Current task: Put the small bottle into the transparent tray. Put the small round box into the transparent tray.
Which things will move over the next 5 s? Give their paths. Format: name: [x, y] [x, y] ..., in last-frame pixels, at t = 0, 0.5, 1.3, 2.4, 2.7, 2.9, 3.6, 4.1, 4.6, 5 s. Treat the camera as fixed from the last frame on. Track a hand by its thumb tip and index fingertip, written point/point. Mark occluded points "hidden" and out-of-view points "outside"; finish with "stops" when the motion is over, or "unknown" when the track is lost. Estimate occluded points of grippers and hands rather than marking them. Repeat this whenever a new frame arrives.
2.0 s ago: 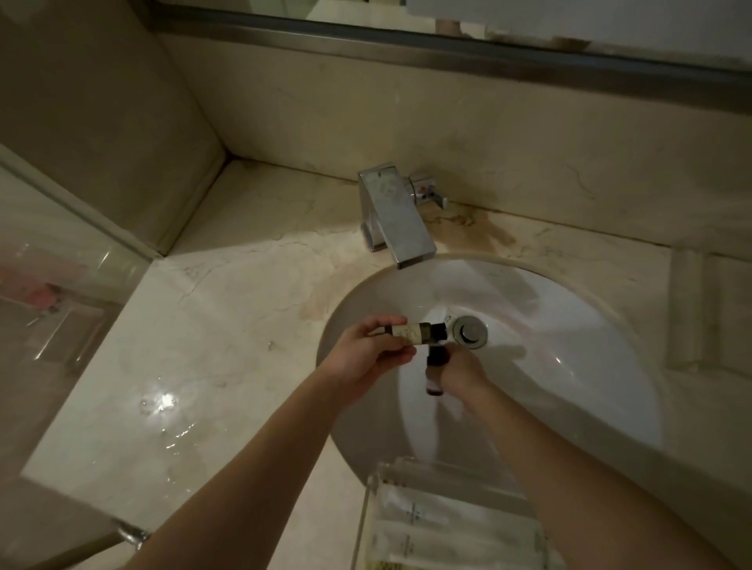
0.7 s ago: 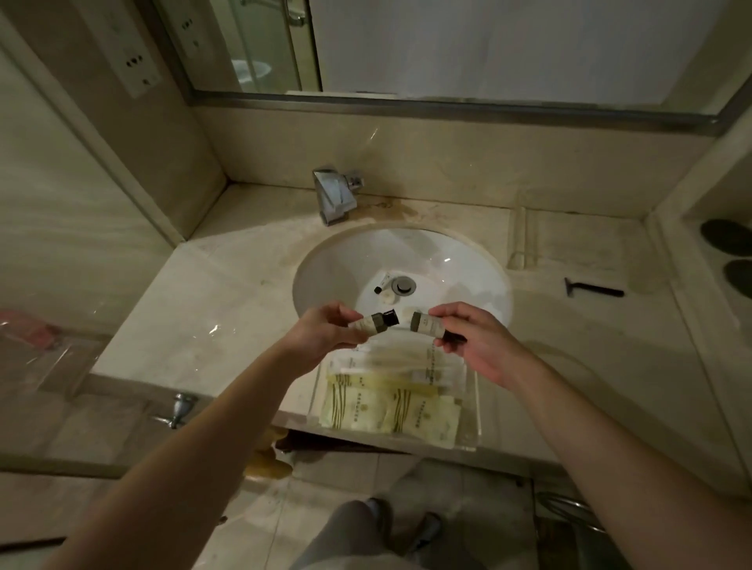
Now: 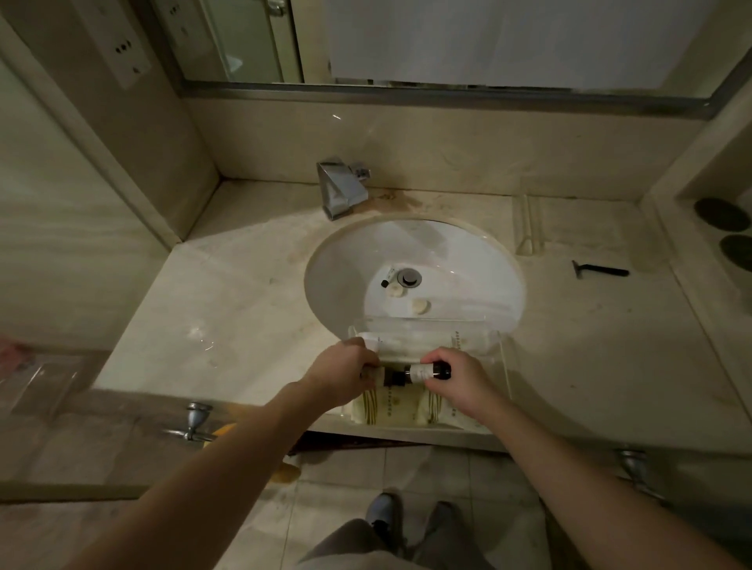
small round white box: [396, 289] [396, 289] [396, 289] [396, 289] [398, 285] [399, 282] [405, 266] [415, 288] [420, 309] [408, 319]
small round white box: [419, 306] [419, 306] [419, 306] [416, 296] [416, 293] [419, 284] [440, 270] [455, 311] [455, 318] [438, 321]
left hand: [375, 376]/[383, 363] [374, 377]/[380, 361] [387, 364]/[379, 350] [390, 291]/[395, 275] [393, 295]/[397, 286] [390, 299]/[394, 293] [404, 277]/[410, 257] [407, 298]/[415, 275] [418, 311]/[417, 298] [401, 319]/[402, 308]
right hand: [427, 382]/[419, 364] [417, 390]/[420, 362] [435, 379]/[466, 379] [419, 307]/[406, 299] [414, 298]/[408, 291] [420, 280]/[412, 280] [436, 263]/[433, 263] [453, 306]/[447, 298] [454, 310]/[452, 303] [438, 317]/[435, 306]

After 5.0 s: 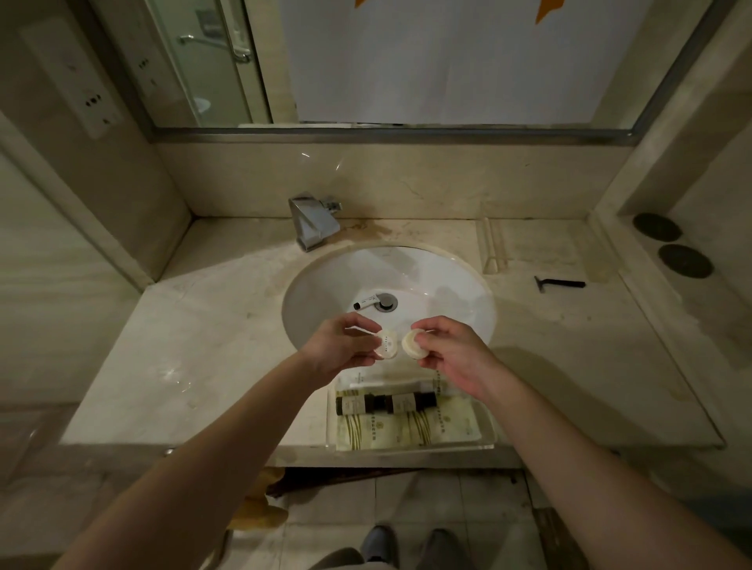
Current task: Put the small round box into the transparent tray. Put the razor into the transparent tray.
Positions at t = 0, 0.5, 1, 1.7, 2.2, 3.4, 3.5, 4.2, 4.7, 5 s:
small round white box: [385, 343] [362, 376] stops
small round white box: [414, 343] [392, 373] [385, 376] stops
small white tube with black cap: [367, 302] [367, 302] [367, 302] [367, 302] [367, 302] [367, 302] [375, 305] [414, 295] [445, 290] [447, 288]
black razor: [559, 282] [559, 282] [559, 282] [559, 282] [559, 282] [559, 282] [559, 282] [558, 283] [503, 288] [470, 291]
left hand: [379, 343]/[378, 333] [353, 376]/[354, 365] [355, 371]/[354, 364] [343, 360]/[340, 348] [335, 322]/[333, 319] [378, 311]/[375, 305] [377, 310]/[374, 309] [422, 290]/[412, 290] [448, 292]/[453, 283] [449, 297]/[447, 282]
right hand: [414, 339]/[410, 329] [389, 368]/[388, 361] [385, 368]/[387, 362] [399, 356]/[399, 355] [416, 328]/[410, 330] [492, 284]/[497, 275] [500, 287]/[508, 277] [524, 292]/[538, 290] [508, 293]/[502, 300] [489, 298]/[482, 296]

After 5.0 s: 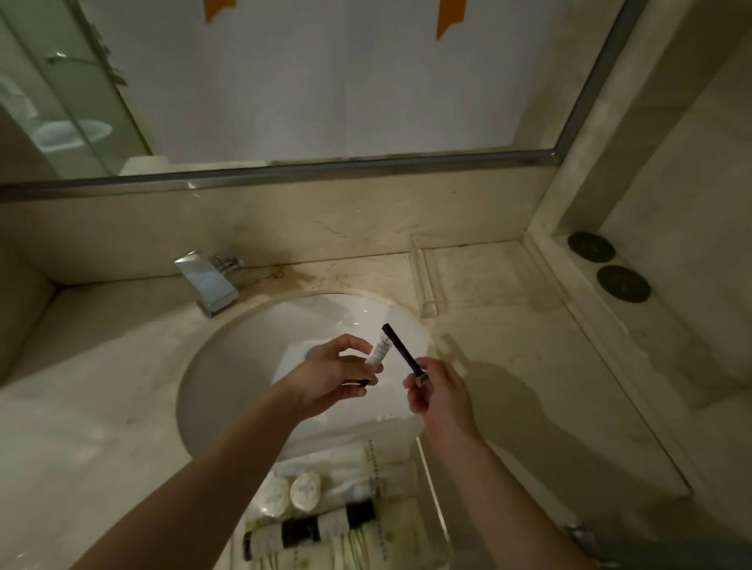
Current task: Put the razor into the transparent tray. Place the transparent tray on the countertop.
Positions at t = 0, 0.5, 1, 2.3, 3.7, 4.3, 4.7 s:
small white tube with black cap: [376, 355] [334, 412] [305, 447] [309, 555] [417, 397] stops
black razor: [404, 354] [375, 376] [356, 397] [383, 494] [490, 387] stops
transparent tray with toiletry packets: [341, 511] [341, 511] [341, 511] [341, 511] [344, 494] [415, 455] [495, 389]
left hand: [376, 375]/[373, 355] [320, 430]/[326, 416] [288, 485]/[273, 451] [284, 569]/[291, 558] [233, 536]/[238, 548] [326, 453]/[328, 466] [425, 371]/[428, 380]
right hand: [425, 365]/[416, 365] [383, 405]/[379, 403] [363, 460]/[354, 442] [374, 555]/[372, 546] [426, 473]/[430, 496] [516, 460]/[514, 480] [591, 393]/[591, 403]

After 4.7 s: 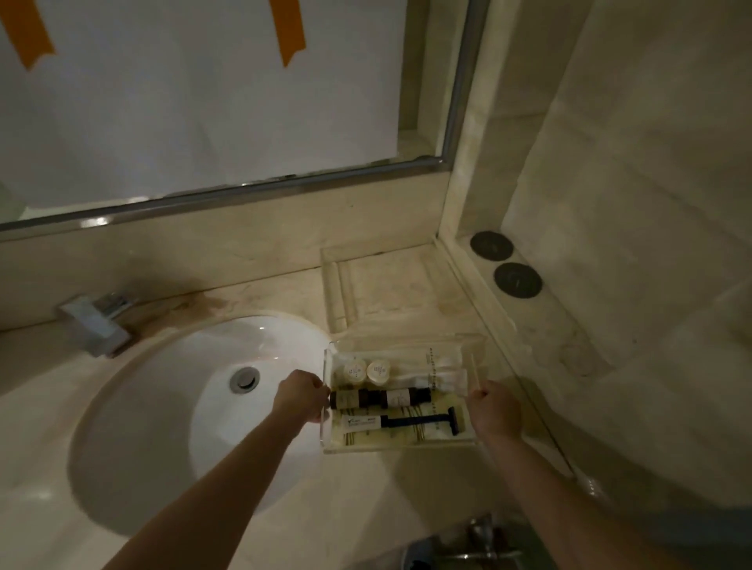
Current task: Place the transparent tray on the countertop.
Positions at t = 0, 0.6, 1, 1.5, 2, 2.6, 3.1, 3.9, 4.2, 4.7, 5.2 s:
small round white box: [355, 371] [355, 371] [355, 371] [355, 371] [355, 371] [355, 354] [354, 354] [341, 350] [380, 345] [391, 344] [422, 341]
small round white box: [378, 371] [378, 371] [378, 371] [378, 371] [378, 371] [374, 352] [372, 351] [382, 343] [433, 344] [426, 349] [433, 344]
transparent tray with toiletry packets: [402, 396] [407, 347] [407, 345] [402, 334] stops
left hand: [324, 390]/[327, 399] [337, 353]/[346, 360] [340, 348]/[348, 357] [337, 337]/[345, 349] [366, 316]/[340, 339] [368, 321]/[357, 316] [368, 325]/[360, 328] [363, 320]/[351, 311] [406, 316]/[392, 307] [416, 322]/[402, 310] [449, 325]/[436, 320]
right hand: [482, 392]/[476, 404] [476, 343]/[471, 353] [477, 338]/[473, 352] [468, 322]/[463, 335] [452, 322]/[461, 322] [384, 348]/[378, 333] [383, 345]/[374, 329] [388, 328]/[385, 315] [439, 328]/[436, 309] [434, 332]/[432, 309] [440, 331]/[433, 310]

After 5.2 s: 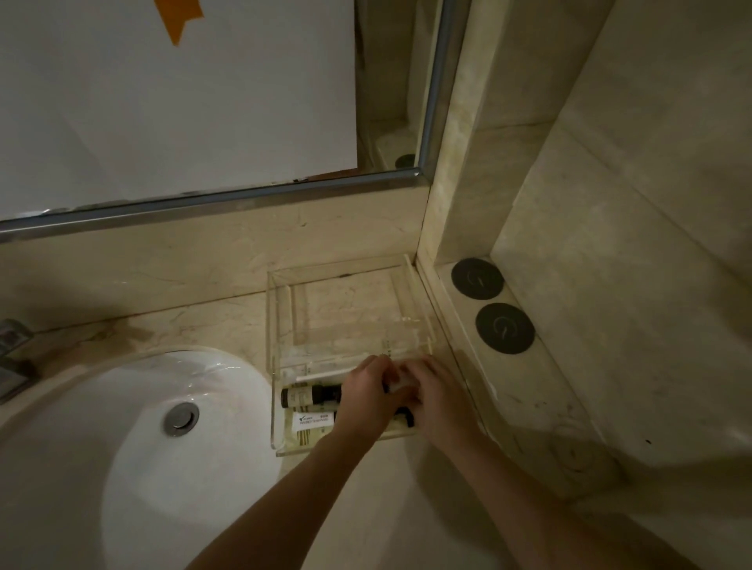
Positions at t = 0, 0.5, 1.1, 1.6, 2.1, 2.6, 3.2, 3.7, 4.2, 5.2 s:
transparent tray with toiletry packets: [355, 389] [355, 389] [355, 389] [355, 389] [355, 389] [355, 389] [354, 390] [352, 381] [348, 346] [342, 314]
left hand: [413, 388]/[396, 383] [405, 385]/[405, 366] [401, 385]/[407, 358] [398, 386]/[400, 368] [395, 388]/[396, 388] [319, 366]/[307, 351] [309, 391]/[285, 407] [268, 396]/[281, 410] [279, 385]/[275, 395] [253, 338]/[251, 353]
right hand: [402, 391]/[396, 363] [412, 388]/[420, 377] [416, 398]/[418, 386] [412, 394]/[410, 368] [410, 389]/[409, 362] [419, 389]/[426, 366] [435, 395]/[432, 414] [427, 391]/[425, 409] [421, 360]/[417, 367] [407, 339]/[409, 342]

